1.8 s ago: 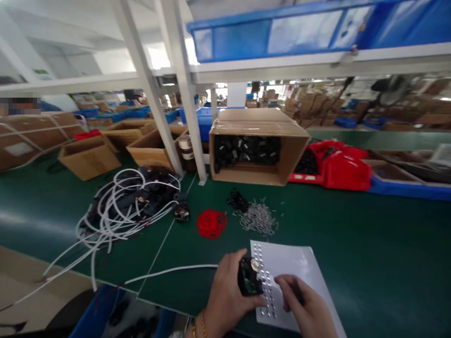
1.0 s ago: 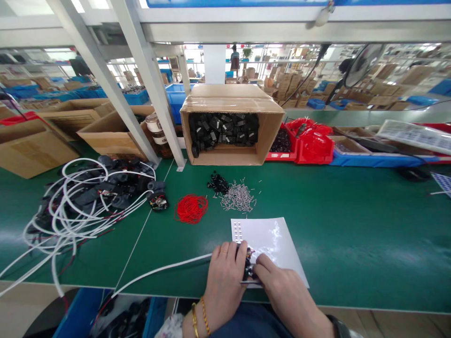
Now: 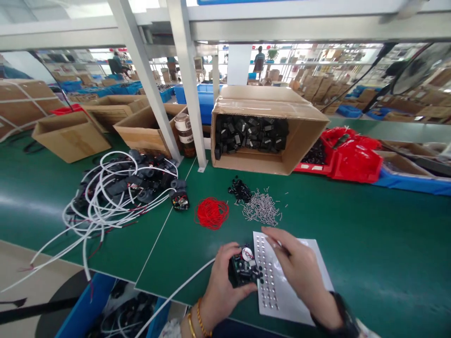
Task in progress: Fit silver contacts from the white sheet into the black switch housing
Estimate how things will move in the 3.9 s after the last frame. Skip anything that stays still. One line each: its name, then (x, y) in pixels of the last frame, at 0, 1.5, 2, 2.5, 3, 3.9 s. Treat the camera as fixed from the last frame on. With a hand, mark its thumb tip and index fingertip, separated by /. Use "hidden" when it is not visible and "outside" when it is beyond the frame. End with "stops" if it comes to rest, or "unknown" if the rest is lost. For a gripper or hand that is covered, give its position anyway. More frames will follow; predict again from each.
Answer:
black switch housing with white cable: (244, 267) (242, 261) (240, 261) (266, 267) (263, 269) (261, 270)
black tweezers: (278, 243) (340, 246) (328, 246) (307, 270) (284, 265) (266, 268)
left hand: (255, 286)/(239, 253) (246, 274)/(236, 249) (249, 270)/(231, 243) (267, 282)/(261, 250) (269, 286)/(263, 254) (265, 276)/(262, 253)
right hand: (266, 241)/(257, 234) (334, 245)/(337, 252) (337, 251)/(333, 252) (290, 272)/(285, 265) (271, 270)/(270, 269) (269, 268)/(268, 270)

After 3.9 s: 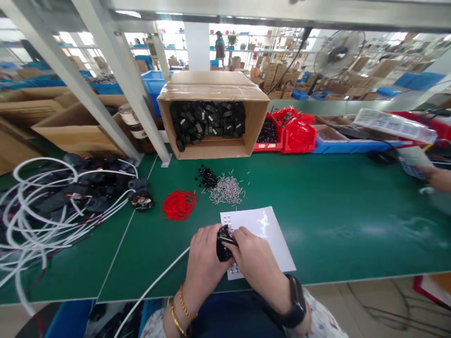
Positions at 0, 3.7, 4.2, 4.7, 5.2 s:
black switch housing with white cable: (224, 243) hidden (214, 237) (211, 238) (210, 239)
black tweezers: (228, 240) (301, 187) (303, 180) (228, 255) (225, 228)
right hand: (230, 240)/(230, 241) (295, 191)/(298, 192) (297, 185)/(299, 185) (217, 255)/(219, 257) (219, 229)/(222, 234)

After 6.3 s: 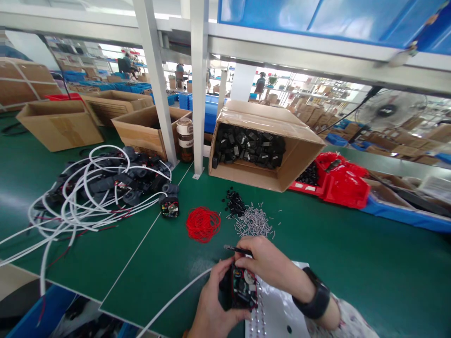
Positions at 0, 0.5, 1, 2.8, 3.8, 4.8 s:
black switch housing with white cable: (242, 286) (244, 290) (246, 291) (248, 295) (243, 281) (245, 282)
black tweezers: (241, 251) (239, 250) (245, 253) hidden (273, 294) (275, 295)
left hand: (252, 321)/(230, 261) (253, 322)/(233, 264) (252, 319)/(240, 269) (244, 267)/(245, 272) (234, 296)/(234, 249) (239, 302)/(233, 249)
right hand: (241, 262)/(240, 265) (240, 266)/(243, 266) (242, 263)/(251, 268) unknown

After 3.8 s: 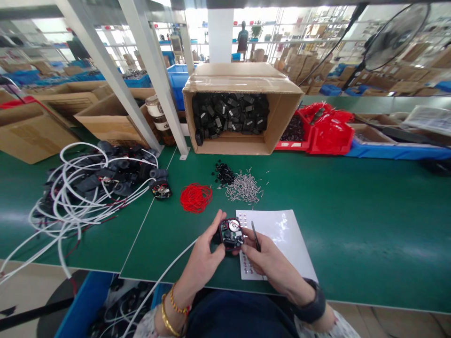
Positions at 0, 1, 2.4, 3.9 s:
black switch housing with white cable: (230, 234) (232, 234) (238, 264) (225, 233)
black tweezers: (256, 238) (256, 238) (284, 239) (283, 240)
left hand: (224, 246)/(221, 211) (228, 249)/(220, 212) (246, 288)/(246, 239) (235, 250)/(220, 217)
right hand: (238, 244)/(231, 230) (239, 247)/(231, 230) (266, 233)/(267, 239) (267, 235)/(271, 237)

